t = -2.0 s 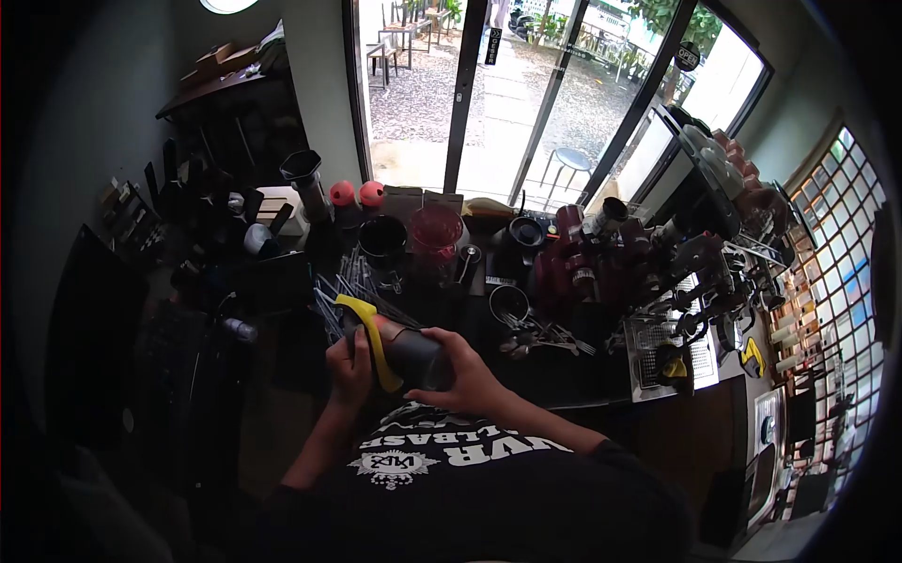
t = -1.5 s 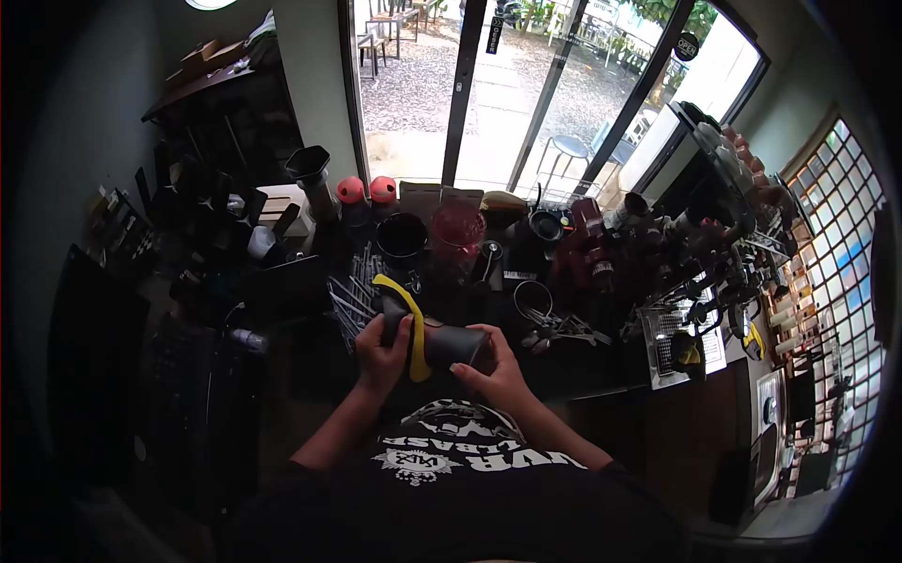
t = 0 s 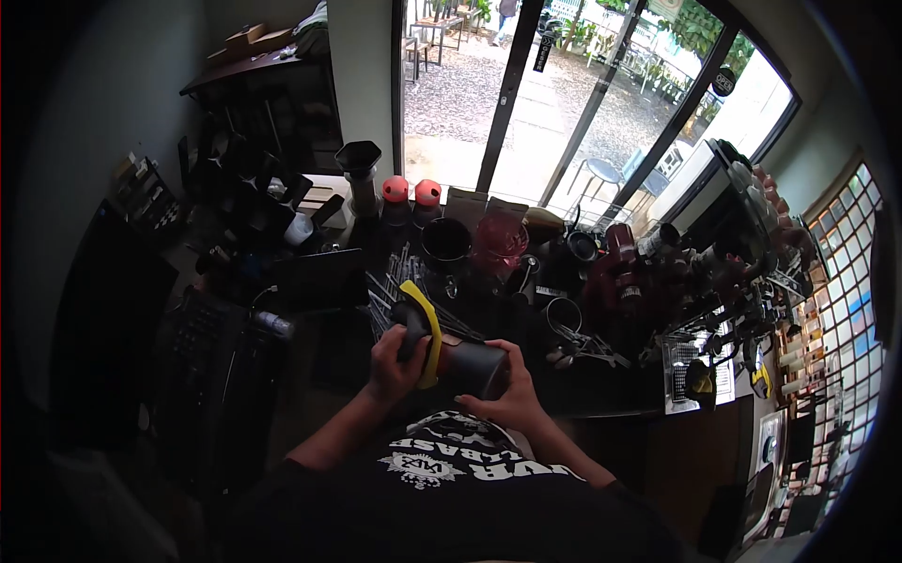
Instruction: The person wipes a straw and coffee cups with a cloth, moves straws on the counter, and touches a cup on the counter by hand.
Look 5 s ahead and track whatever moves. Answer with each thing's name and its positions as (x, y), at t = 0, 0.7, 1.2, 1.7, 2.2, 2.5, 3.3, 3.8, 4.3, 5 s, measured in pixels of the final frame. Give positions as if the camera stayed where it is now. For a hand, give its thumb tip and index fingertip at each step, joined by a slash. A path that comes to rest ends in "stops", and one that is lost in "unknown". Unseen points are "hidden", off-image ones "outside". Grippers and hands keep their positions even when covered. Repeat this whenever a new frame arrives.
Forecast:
gray and red spouted cup: (465, 366) (479, 355) (504, 363) (516, 371) (494, 347) (476, 321) (490, 298) (542, 286) (506, 303) (453, 342)
yellow and gray cloth: (419, 331) (431, 333) (472, 328) (476, 359) (452, 349) (441, 341) (461, 336) (459, 318) (455, 327) (421, 321)
left hand: (424, 339)/(413, 339) (431, 339)/(423, 332) (457, 374)/(463, 328) (456, 351)/(467, 331) (432, 353)/(439, 338) (417, 352)/(425, 342) (448, 340)/(457, 329) (445, 321)/(460, 303) (455, 323)/(459, 302) (449, 337)/(458, 320)
right hand: (462, 400)/(489, 342) (479, 380)/(501, 333) (529, 349)/(484, 348) (536, 355)/(491, 360) (517, 329)/(493, 329) (493, 308)/(484, 299) (494, 297)/(480, 292) (566, 283)/(525, 262) (492, 310)/(499, 293) (440, 364)/(474, 294)

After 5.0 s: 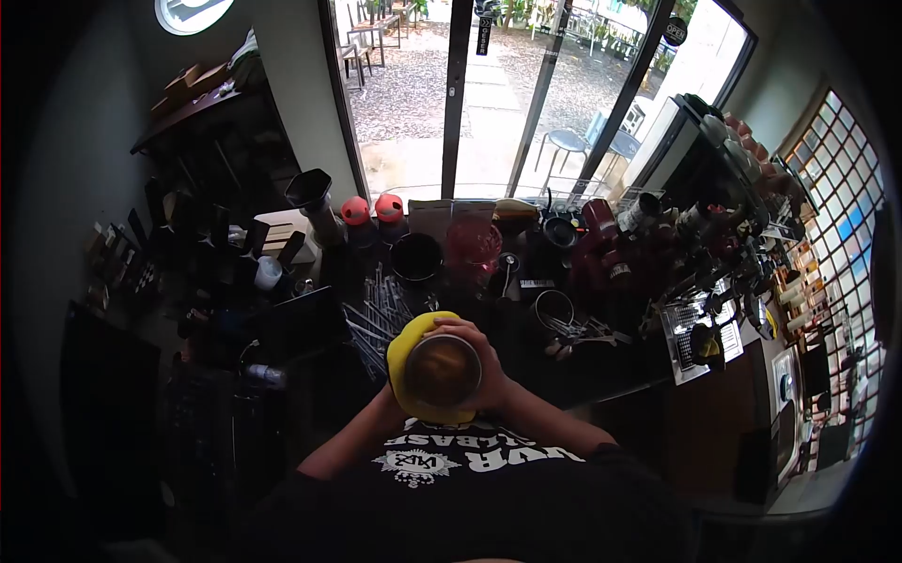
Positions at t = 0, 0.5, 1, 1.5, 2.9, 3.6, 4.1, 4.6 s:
gray and red spouted cup: (443, 370) (451, 382) (445, 382) (463, 323) (452, 332) (422, 337) (437, 348) (435, 340)
yellow and gray cloth: (406, 352) (403, 351) (398, 352) (387, 332) (401, 357) (385, 350) (398, 357) (392, 353)
left hand: (438, 363)/(444, 342) (435, 369)/(441, 346) (423, 356)/(430, 344) (421, 303)/(432, 291) (434, 342)/(429, 310) (387, 320)/(398, 303) (414, 318)/(421, 313) (444, 349)/(413, 304)
right hand: (433, 399)/(452, 324) (448, 419)/(458, 345) (449, 424)/(447, 345) (469, 371)/(500, 288) (442, 377)/(482, 316) (642, 490)/(583, 354) (718, 482)/(730, 398) (633, 511)/(601, 470)

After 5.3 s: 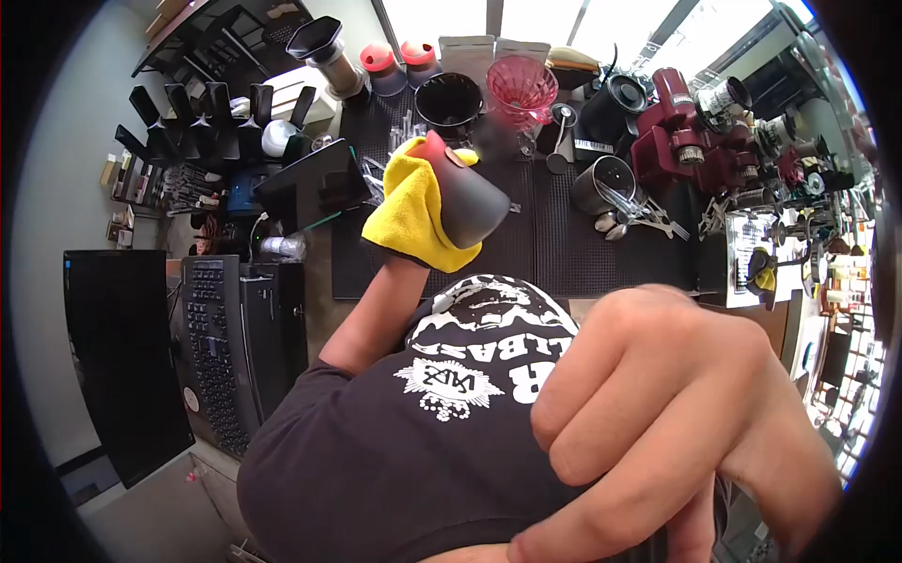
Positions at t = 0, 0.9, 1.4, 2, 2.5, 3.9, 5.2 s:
gray and red spouted cup: (467, 194) (464, 194) (462, 192) (454, 195) (456, 199) (499, 223) (518, 250)
yellow and gray cloth: (409, 213) (410, 211) (407, 208) (400, 214) (405, 220) (417, 221) (451, 240)
left hand: (420, 170)/(433, 149) (419, 164)/(431, 149) (415, 164)/(435, 146) (462, 201)/(441, 159) (417, 177)/(428, 158) (467, 229)/(477, 190) (474, 250)/(485, 188)
right hand: outside/(634, 516) (696, 550)/(664, 493) (740, 487)/(755, 400) (721, 504)/(793, 424) (695, 497)/(842, 408) (503, 270)/(522, 210) (525, 282)/(531, 216)

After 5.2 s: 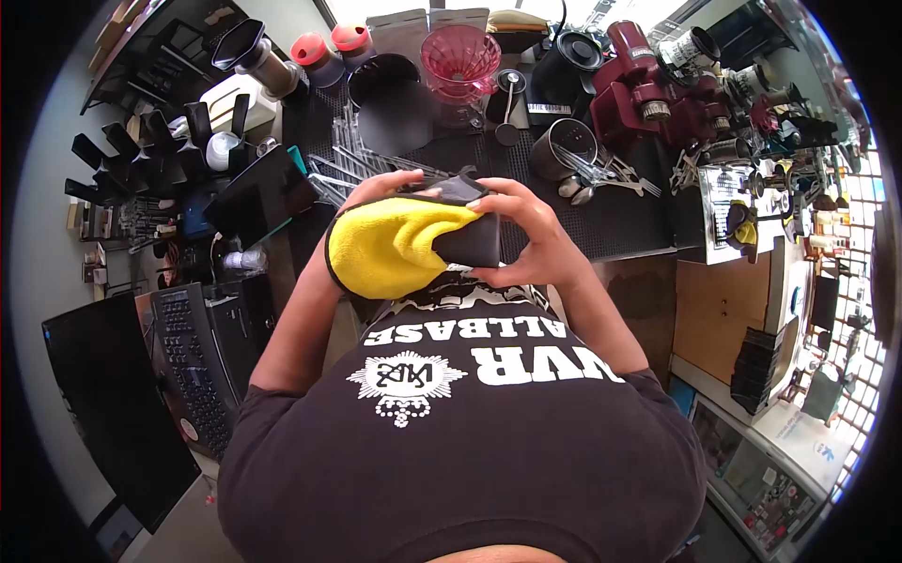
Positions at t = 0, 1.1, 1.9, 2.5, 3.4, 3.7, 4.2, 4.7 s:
gray and red spouted cup: (469, 239) (460, 233) (466, 236) (455, 221) (459, 253) (456, 256) (454, 243) (564, 253)
yellow and gray cloth: (396, 239) (397, 221) (412, 213) (396, 208) (403, 236) (393, 262) (372, 244) (504, 253)
left hand: (421, 246)/(426, 177) (424, 243)/(437, 206) (398, 222)/(426, 186) (409, 208)/(412, 179) (411, 219)/(426, 205) (379, 226)/(372, 207) (418, 237)/(414, 202) (491, 183)/(552, 199)
right hand: (482, 271)/(478, 202) (467, 265)/(466, 192) (459, 261)/(493, 171) (451, 244)/(459, 176) (452, 287)/(461, 221) (465, 290)/(471, 220) (465, 282)/(464, 200) (538, 287)/(579, 202)

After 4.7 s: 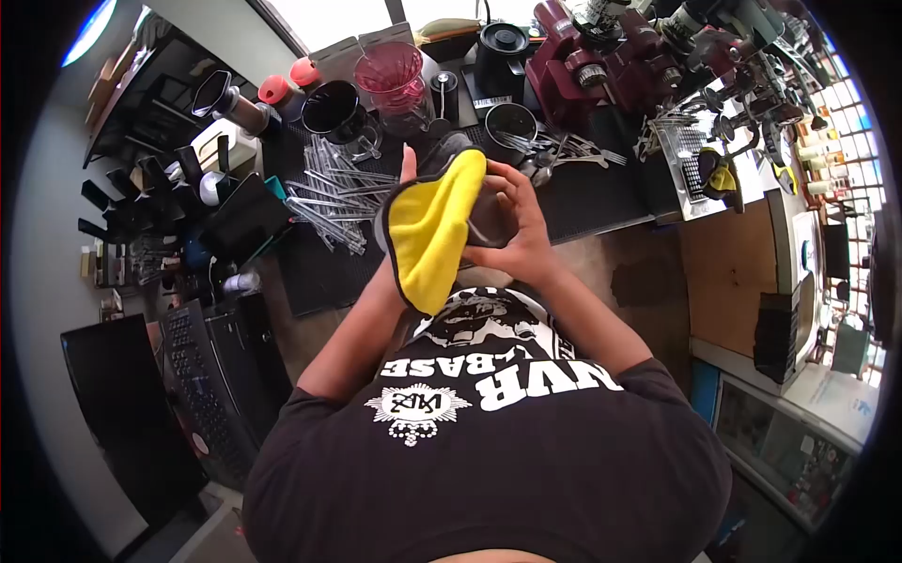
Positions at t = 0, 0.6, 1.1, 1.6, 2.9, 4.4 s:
gray and red spouted cup: (486, 218) (592, 263) (559, 284) (578, 297) (613, 302) (464, 271)
yellow and gray cloth: (430, 228) (556, 272) (521, 300) (540, 293) (592, 250) (425, 281)
left hand: (404, 166)/(469, 171) (605, 289)/(586, 212) (553, 299)/(535, 270) (535, 272)/(540, 257) (586, 253)/(571, 242) (390, 267)/(429, 242)
right hand: (464, 253)/(488, 166) (610, 259)/(583, 213) (569, 242)/(536, 250) (575, 260)/(542, 267) (590, 236)/(558, 250) (481, 295)/(448, 245)

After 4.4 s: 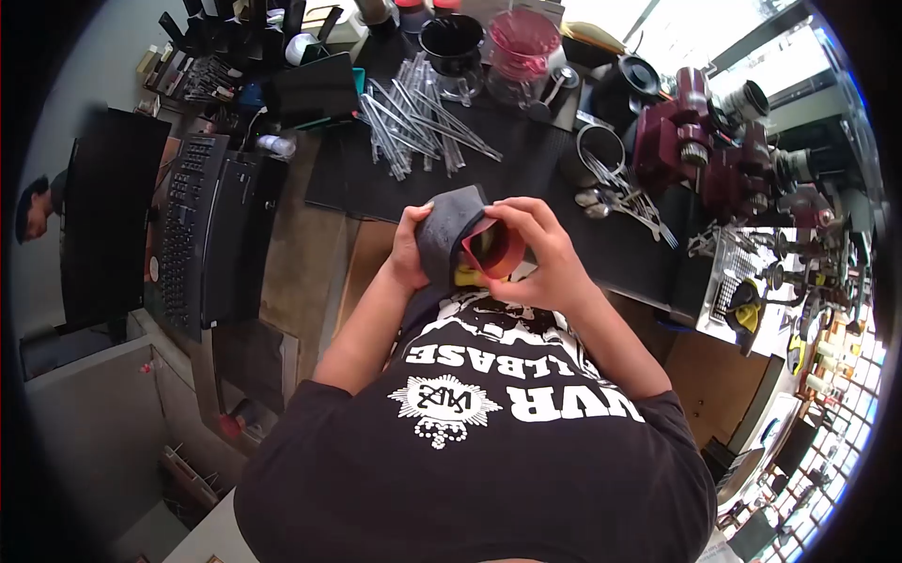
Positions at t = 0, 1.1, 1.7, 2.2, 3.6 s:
gray and red spouted cup: (489, 246) (351, 53) (373, 11) (380, 22) (389, 20)
yellow and gray cloth: (447, 235) (335, 166) (338, 175) stops
left hand: (423, 203)/(472, 203) (328, 163)/(332, 157) (348, 176)/(342, 172) stops
right hand: (492, 276)/(492, 213) (356, 54)/(370, 5) (359, 24)/outside (371, 36)/(390, 10) (377, 33)/(404, 0)

